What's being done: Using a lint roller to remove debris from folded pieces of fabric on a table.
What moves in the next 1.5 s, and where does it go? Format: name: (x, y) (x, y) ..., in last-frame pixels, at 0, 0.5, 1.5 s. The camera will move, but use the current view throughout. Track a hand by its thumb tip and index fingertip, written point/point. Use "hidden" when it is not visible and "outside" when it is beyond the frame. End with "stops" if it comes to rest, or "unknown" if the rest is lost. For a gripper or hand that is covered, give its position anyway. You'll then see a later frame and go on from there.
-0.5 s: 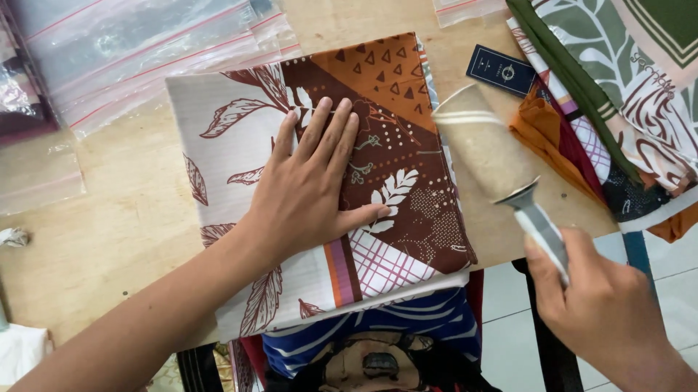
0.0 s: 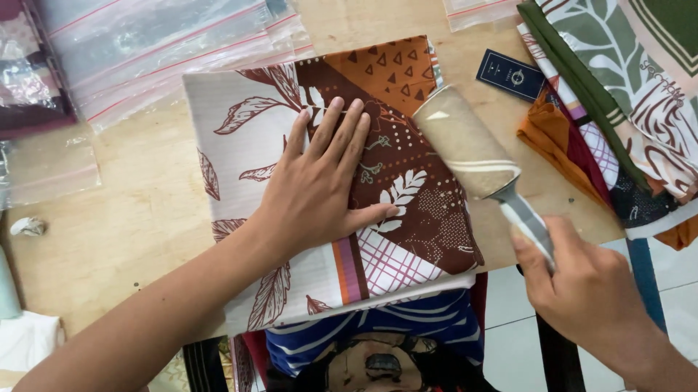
lint roller with grey handle: (484, 170) (463, 194) (480, 216)
left hand: (398, 213)/(366, 114) (399, 211)/(368, 114) (372, 169)/(370, 113)
right hand: (523, 244)/(537, 231) (509, 266)/(519, 248) (534, 213)/(553, 232)

